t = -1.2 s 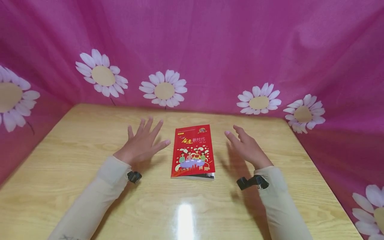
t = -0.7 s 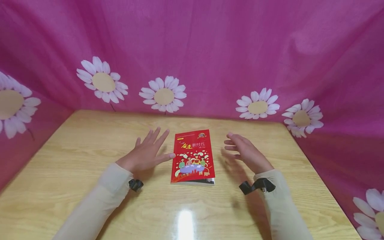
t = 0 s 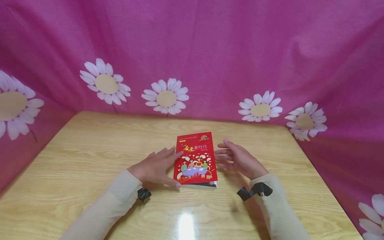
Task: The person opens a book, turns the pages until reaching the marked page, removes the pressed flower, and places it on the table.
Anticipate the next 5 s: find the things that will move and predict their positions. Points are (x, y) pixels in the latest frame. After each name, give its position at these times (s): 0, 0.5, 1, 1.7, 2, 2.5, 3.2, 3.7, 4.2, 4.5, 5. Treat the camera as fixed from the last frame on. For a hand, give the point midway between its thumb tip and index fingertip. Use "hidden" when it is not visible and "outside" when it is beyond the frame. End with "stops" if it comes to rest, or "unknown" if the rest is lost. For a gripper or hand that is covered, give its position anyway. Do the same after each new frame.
red paperback book: (196, 159) (195, 159) (195, 159) (194, 158) (191, 159) (190, 163) (179, 160) stops
left hand: (184, 167) (183, 170) (183, 170) (181, 171) (179, 172) (159, 165) (139, 144) (159, 140) (166, 152) (165, 154) (164, 157)
right hand: (221, 143) (217, 144) (215, 145) (211, 144) (208, 140) (188, 143) (169, 156) unknown

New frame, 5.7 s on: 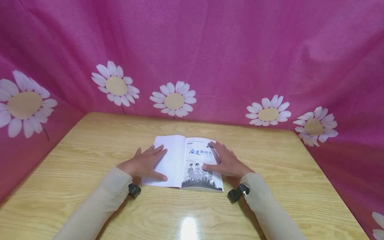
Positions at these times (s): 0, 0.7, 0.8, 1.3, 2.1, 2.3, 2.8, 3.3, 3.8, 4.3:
right hand: (208, 152) (207, 151) (208, 150) (218, 134) (200, 151) (191, 158) (183, 165) (179, 170) (179, 173) (187, 162)

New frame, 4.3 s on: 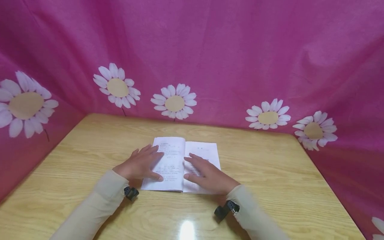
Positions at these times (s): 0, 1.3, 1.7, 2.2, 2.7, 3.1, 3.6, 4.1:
right hand: (187, 164) (214, 149) (212, 152) (210, 153) (210, 153) (211, 152) (218, 145) (218, 146)

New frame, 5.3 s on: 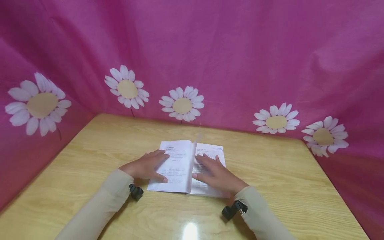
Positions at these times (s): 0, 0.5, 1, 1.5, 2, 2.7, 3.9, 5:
left hand: (172, 165) (172, 166) (168, 154) (162, 146) (171, 154) (175, 166) unknown
right hand: (196, 163) (192, 165) (187, 167) (186, 169) unknown

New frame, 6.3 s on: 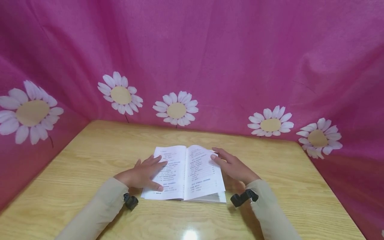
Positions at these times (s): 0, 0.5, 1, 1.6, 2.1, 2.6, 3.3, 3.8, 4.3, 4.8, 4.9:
right hand: (213, 151) (214, 150) (214, 149) (194, 165) (184, 173) unknown

